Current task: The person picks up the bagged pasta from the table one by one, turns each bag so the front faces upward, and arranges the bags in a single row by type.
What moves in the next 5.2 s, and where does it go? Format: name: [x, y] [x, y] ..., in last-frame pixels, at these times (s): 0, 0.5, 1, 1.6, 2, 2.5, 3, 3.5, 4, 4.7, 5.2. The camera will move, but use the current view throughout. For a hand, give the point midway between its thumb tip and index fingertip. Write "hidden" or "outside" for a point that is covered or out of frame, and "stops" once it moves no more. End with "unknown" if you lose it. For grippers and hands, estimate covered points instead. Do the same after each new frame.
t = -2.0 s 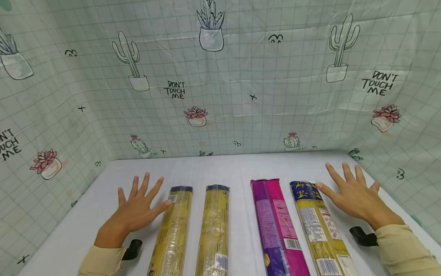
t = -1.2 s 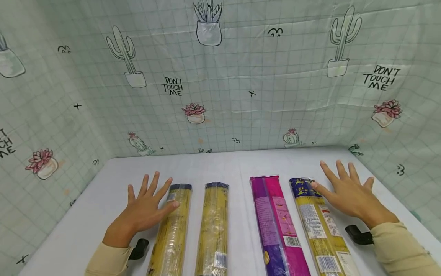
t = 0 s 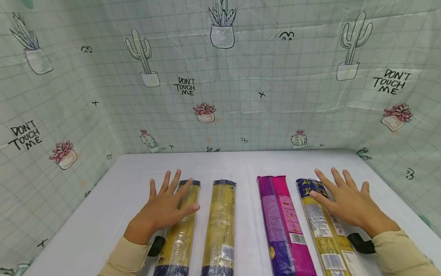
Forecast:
yellow spaghetti bag with blue leaf-patterned ends: [328, 229] [328, 229] [328, 229] [328, 229] [328, 229] [328, 229] [328, 229] [328, 229] [328, 229] [326, 230] [323, 222]
right hand: [313, 180] [309, 183] [309, 185] [315, 192] [316, 192] [316, 194] [318, 194] [319, 193] [323, 196] [318, 198] [319, 188]

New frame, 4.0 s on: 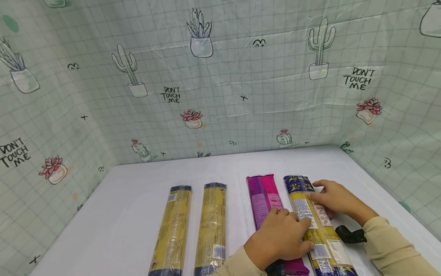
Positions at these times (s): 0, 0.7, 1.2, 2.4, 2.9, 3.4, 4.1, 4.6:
yellow spaghetti bag with blue leaf-patterned ends: [316, 222] [312, 221] [308, 214] [302, 203] [296, 200] stops
left hand: [313, 233] [308, 225] [310, 216] [306, 213] [299, 204] [295, 200] [298, 204] [303, 210]
right hand: [308, 190] [303, 192] [302, 182] [305, 176] [305, 177] [302, 175] [299, 176] [302, 172]

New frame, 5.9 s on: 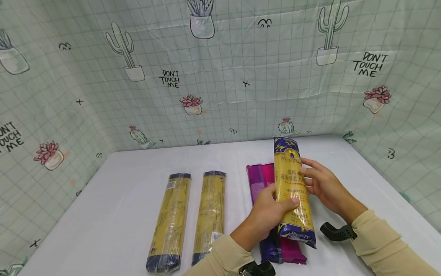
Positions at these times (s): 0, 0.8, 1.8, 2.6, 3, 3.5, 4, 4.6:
yellow spaghetti bag with blue leaf-patterned ends: [291, 189] [291, 188] [301, 179] [294, 172] [293, 164] [292, 161] [292, 160] [296, 160]
left hand: [295, 192] [297, 191] [302, 200] [299, 186] [298, 177] [297, 173] stops
right hand: [299, 162] [295, 165] [308, 157] [302, 161] [303, 162] [302, 164] [303, 165] [309, 163]

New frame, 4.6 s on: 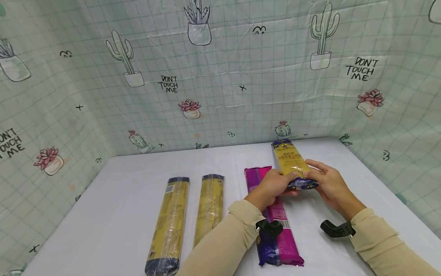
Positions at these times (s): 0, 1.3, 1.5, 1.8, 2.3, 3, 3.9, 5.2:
left hand: [297, 175] [294, 181] [292, 179] [285, 186] [275, 195] [256, 196] [254, 199] [257, 202]
right hand: [305, 165] [304, 174] [307, 169] [312, 165] [292, 172] [277, 188] [278, 188] [274, 189]

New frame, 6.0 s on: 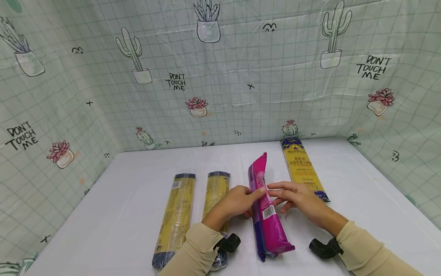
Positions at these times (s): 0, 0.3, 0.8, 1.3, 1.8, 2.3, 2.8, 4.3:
left hand: [262, 195] [261, 193] [259, 196] [256, 196] [259, 194] [269, 192] [274, 196] [267, 186]
right hand: [273, 188] [269, 190] [272, 188] [274, 191] [273, 190] [273, 190] [275, 193] [270, 199]

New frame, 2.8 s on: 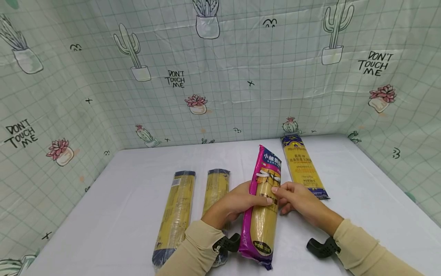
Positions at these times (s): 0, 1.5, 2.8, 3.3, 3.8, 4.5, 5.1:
pink and purple pasta bag: [263, 203] [264, 196] [269, 195] [269, 193] [273, 185] [273, 178] [267, 173]
left hand: [273, 194] [267, 184] [267, 187] [264, 184] [270, 193] [272, 198] [264, 188]
right hand: [274, 191] [270, 197] [274, 192] [275, 190] [279, 182] [279, 176] [279, 177]

